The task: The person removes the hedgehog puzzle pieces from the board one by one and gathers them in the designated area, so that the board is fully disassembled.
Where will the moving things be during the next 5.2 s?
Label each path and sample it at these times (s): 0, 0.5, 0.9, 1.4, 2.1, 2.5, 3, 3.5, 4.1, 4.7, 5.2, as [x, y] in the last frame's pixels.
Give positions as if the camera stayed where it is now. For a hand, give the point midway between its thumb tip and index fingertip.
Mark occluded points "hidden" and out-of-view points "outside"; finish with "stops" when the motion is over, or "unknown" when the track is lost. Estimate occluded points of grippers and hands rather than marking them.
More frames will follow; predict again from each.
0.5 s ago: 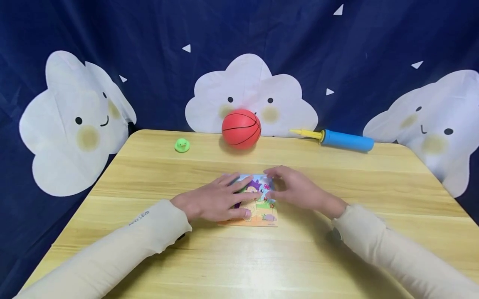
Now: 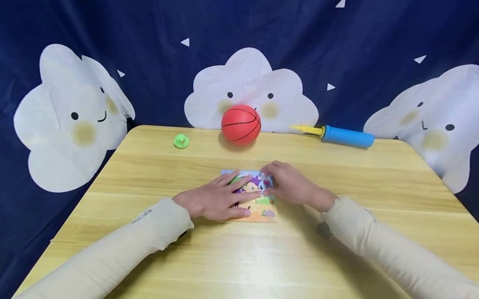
puzzle piece with cloud and pink butterfly: [264, 180] [265, 179] [265, 175] [334, 167] [376, 176] stops
right hand: [261, 184] [261, 181] [267, 174] [335, 162] [377, 171] [377, 172] [375, 173] [375, 168] [304, 160] [256, 179] [255, 181]

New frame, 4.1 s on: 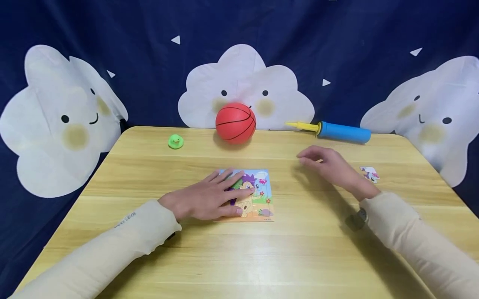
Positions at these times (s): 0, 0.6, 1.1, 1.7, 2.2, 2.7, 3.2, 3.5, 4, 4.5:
puzzle piece with purple spikes and green leaf: [247, 179] [247, 179] [245, 179] [249, 175] [289, 162] [335, 160] [350, 172] [349, 173] [348, 173] hidden
right hand: [300, 158] [252, 178] [250, 181] [256, 175] [300, 164] [347, 163] [361, 172] [359, 174] [359, 173] [327, 166]

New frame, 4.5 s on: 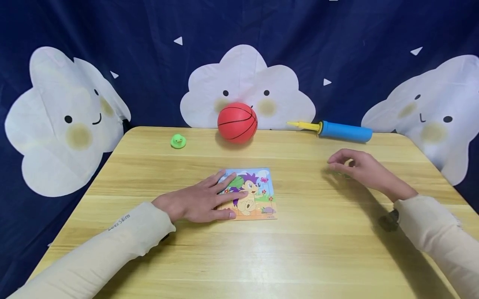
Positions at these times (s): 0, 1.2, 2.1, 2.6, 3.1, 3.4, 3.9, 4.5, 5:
puzzle piece with blue sky and green leaf: [233, 180] [233, 180] [229, 179] [248, 174] [290, 169] [310, 170] [328, 172] stops
right hand: [329, 165] [236, 183] [235, 183] [255, 177] [297, 174] [319, 174] [336, 175] stops

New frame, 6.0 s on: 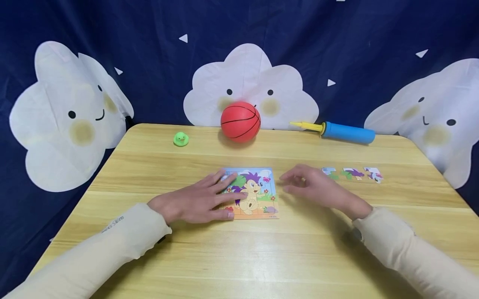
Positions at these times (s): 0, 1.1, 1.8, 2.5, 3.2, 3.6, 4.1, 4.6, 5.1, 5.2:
puzzle piece with hedgehog nose and flower: [263, 191] [262, 189] [280, 180] [361, 177] [386, 191] stops
left hand: [238, 207] [254, 217] unknown
right hand: [282, 185] [266, 190] [285, 179] [367, 174] [392, 186] [388, 188] [386, 188] [387, 189] [383, 183] [376, 180]

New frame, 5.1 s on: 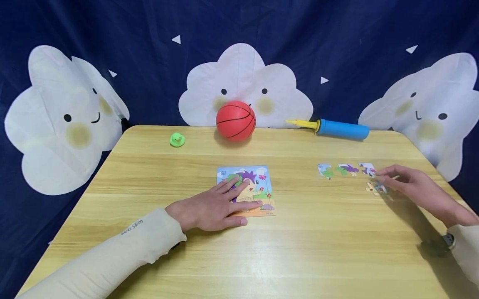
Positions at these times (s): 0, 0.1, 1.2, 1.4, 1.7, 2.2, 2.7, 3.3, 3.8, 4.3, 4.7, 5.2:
puzzle piece with beige hedgehog body: [245, 191] [245, 191] [245, 191] [245, 191] [244, 191] [244, 189] [245, 187] [280, 179] [334, 177] [355, 186] [356, 190] [356, 190]
left hand: [250, 214] [250, 214] [237, 215] unknown
right hand: [377, 178] [369, 176] [252, 185] [247, 188] [246, 192] [247, 190] [246, 183] [284, 173] [338, 171] [359, 181] [359, 185] [358, 185]

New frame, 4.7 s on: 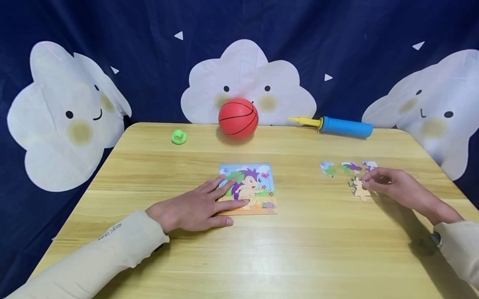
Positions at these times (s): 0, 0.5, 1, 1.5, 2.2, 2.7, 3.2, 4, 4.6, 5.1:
puzzle piece with purple spikes and red flower: [232, 190] [232, 190] [232, 190] [232, 190] [232, 190] [232, 190] [230, 189] [234, 182] [292, 174] [327, 177]
right hand: [363, 184] [362, 184] [361, 182] [330, 174] [262, 179] [236, 187] [234, 189] [242, 179] [298, 172] [335, 176]

